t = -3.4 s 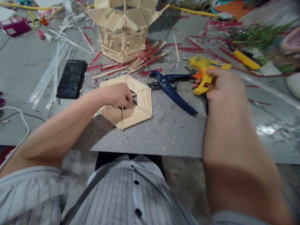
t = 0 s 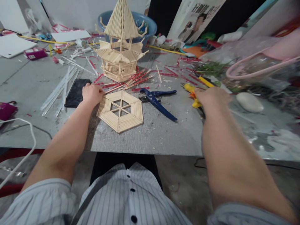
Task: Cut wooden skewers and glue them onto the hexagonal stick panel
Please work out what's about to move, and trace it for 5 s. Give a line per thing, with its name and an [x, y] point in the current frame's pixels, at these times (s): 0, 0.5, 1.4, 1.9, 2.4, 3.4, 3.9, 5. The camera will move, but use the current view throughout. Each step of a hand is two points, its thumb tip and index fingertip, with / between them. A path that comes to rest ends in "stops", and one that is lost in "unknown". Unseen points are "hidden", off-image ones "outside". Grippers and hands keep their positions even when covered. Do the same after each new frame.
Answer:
hexagonal stick panel: [120, 110] [120, 110] [120, 110] [120, 110] [120, 110] [123, 116] [122, 116] [119, 112]
long wooden skewer: hidden [107, 81] [158, 108] [156, 113] [156, 112] [155, 115] [155, 116] [151, 100]
left hand: [104, 93]/[101, 93] [96, 85]/[99, 83] [117, 107]/[116, 107] [115, 111]/[122, 108] [115, 112]/[123, 109] [112, 111]/[119, 99] [117, 117]/[122, 98] [121, 101]/[121, 105]
right hand: [195, 91]/[204, 93] [149, 92]/[150, 94] [154, 85]/[155, 99] [146, 93]/[148, 104] [151, 89]/[153, 100] [145, 97]/[149, 104] [144, 97]/[150, 105] [151, 92]/[154, 97]

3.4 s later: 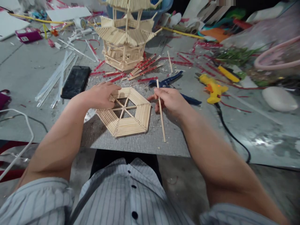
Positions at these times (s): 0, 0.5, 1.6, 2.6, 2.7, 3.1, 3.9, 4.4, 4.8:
hexagonal stick panel: [124, 110] [124, 110] [120, 105] stops
long wooden skewer: [161, 111] [162, 111] [158, 92] [151, 95] [151, 95] [149, 96] [148, 97] stops
left hand: [113, 104]/[121, 91] [118, 111]/[124, 90] [123, 93]/[123, 97] [129, 108]/[125, 111] stops
right hand: [151, 89]/[156, 97] [150, 89]/[156, 98] [159, 82]/[162, 89] [156, 85]/[158, 91] [155, 86]/[156, 90] [162, 85]/[165, 78] [142, 103]/[136, 101] stops

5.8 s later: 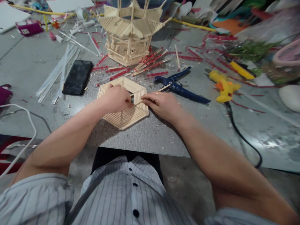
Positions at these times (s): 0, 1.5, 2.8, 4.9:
long wooden skewer: [151, 95] [161, 84] [161, 22] [190, 56]
left hand: [132, 104]/[126, 107] [134, 99]/[131, 102] [126, 74]/[126, 79] [147, 91]/[147, 95]
right hand: [143, 101]/[138, 101] [147, 94]/[141, 91] unknown

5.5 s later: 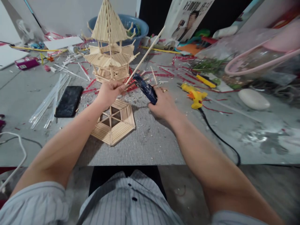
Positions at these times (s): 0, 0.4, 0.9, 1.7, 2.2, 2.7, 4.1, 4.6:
blue cutting pliers: [148, 90] [146, 94] [143, 97] [142, 98] [143, 98] [142, 98] [143, 99] [144, 100]
long wooden skewer: [144, 57] [155, 54] [158, 63] [158, 61] [160, 63] [158, 60] [148, 71] [149, 71]
left hand: [125, 87]/[125, 93] [128, 89]/[127, 96] [127, 93]/[127, 98] [128, 93]/[128, 97] [129, 94]/[128, 99] [129, 93]/[129, 96] [127, 93]/[125, 99] [127, 91]/[125, 97]
right hand: [149, 103]/[148, 87] [146, 107]/[145, 89] [144, 109]/[143, 94] [144, 109]/[143, 98] [145, 109]/[143, 97] [145, 109]/[145, 102] [144, 112]/[146, 110] [145, 114]/[147, 111]

